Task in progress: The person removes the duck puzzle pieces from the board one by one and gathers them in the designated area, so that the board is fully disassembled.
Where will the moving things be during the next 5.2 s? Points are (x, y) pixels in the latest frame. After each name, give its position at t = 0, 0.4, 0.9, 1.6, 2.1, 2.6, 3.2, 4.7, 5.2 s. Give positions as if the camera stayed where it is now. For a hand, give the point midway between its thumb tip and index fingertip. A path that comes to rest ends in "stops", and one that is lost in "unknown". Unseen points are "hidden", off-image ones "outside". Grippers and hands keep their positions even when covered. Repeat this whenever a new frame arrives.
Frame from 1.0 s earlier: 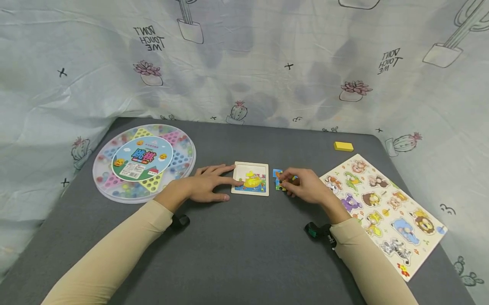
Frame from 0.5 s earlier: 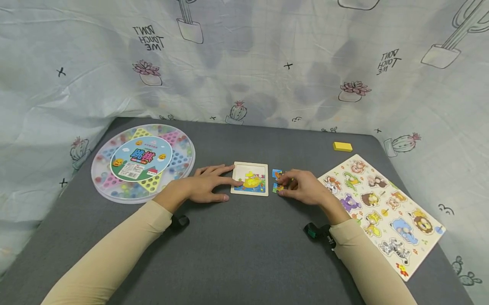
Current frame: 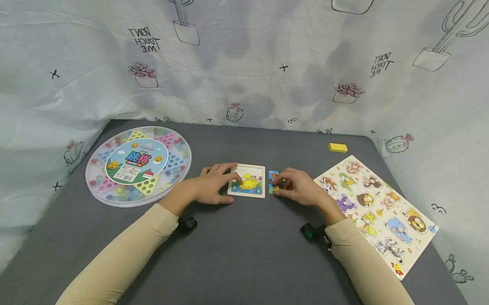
yellow cross-shaped jigsaw piece: (248, 182) (248, 182) (248, 182) (248, 180) (247, 180) (248, 178) (248, 178) (268, 178) (283, 182)
right hand: (273, 190) (261, 180) (250, 175) (243, 178) (243, 178) (243, 179) (244, 178) (263, 172) (279, 177)

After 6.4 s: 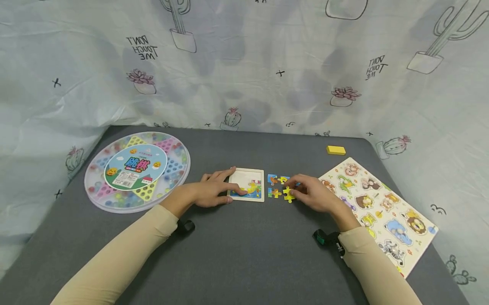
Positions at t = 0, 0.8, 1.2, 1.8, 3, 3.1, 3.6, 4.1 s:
right hand: (285, 192) (284, 195) (284, 192) (269, 183) (249, 179) (248, 179) (247, 183) (248, 183)

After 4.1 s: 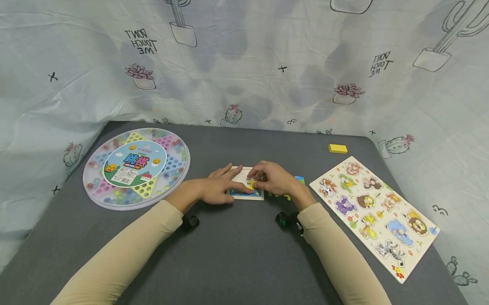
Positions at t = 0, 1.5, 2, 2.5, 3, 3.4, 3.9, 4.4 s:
multicolored jigsaw edge piece: (253, 183) (255, 182) (266, 180) (285, 182) (300, 188) (301, 193) stops
right hand: (248, 182) (252, 181) (262, 179) (281, 182) (298, 187) (300, 193) stops

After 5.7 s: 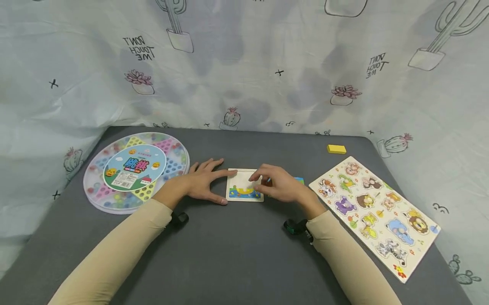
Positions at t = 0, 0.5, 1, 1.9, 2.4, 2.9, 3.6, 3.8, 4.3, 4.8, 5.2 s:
blue and green jigsaw corner piece: (234, 192) (234, 192) (234, 192) (234, 192) (234, 192) (235, 192) (236, 190) (237, 187) (238, 188) (250, 185) (260, 189)
right hand: (250, 186) (236, 185) (235, 189) (232, 191) (233, 192) (233, 191) (233, 187) (235, 185) (237, 185) (249, 183) (260, 186)

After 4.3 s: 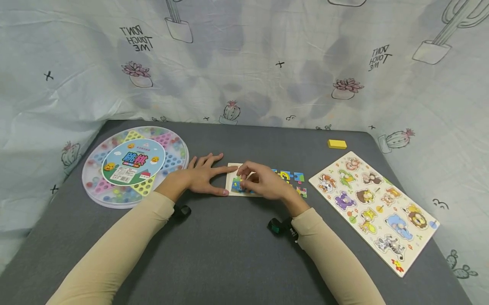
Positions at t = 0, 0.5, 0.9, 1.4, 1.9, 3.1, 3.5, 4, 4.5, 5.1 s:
blue and green jigsaw corner piece: (238, 184) (249, 181) (259, 184) (267, 196) (273, 202) (273, 206) stops
right hand: (236, 181) (249, 178) (259, 182) (267, 194) (272, 200) (250, 194) (246, 195) (245, 195) (242, 184) (239, 184)

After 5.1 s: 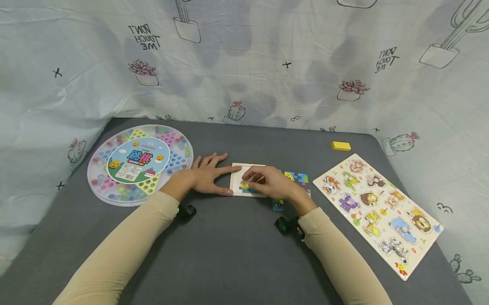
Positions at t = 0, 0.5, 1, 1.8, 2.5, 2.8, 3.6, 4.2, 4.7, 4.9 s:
yellow and blue jigsaw edge piece: (248, 187) (247, 187) (247, 187) (247, 186) (249, 182) (254, 182) (277, 191) (288, 201) (294, 206) (292, 206)
right hand: (243, 184) (243, 186) (242, 185) (242, 188) (243, 185) (249, 184) (270, 194) (283, 204) (289, 206) (289, 205)

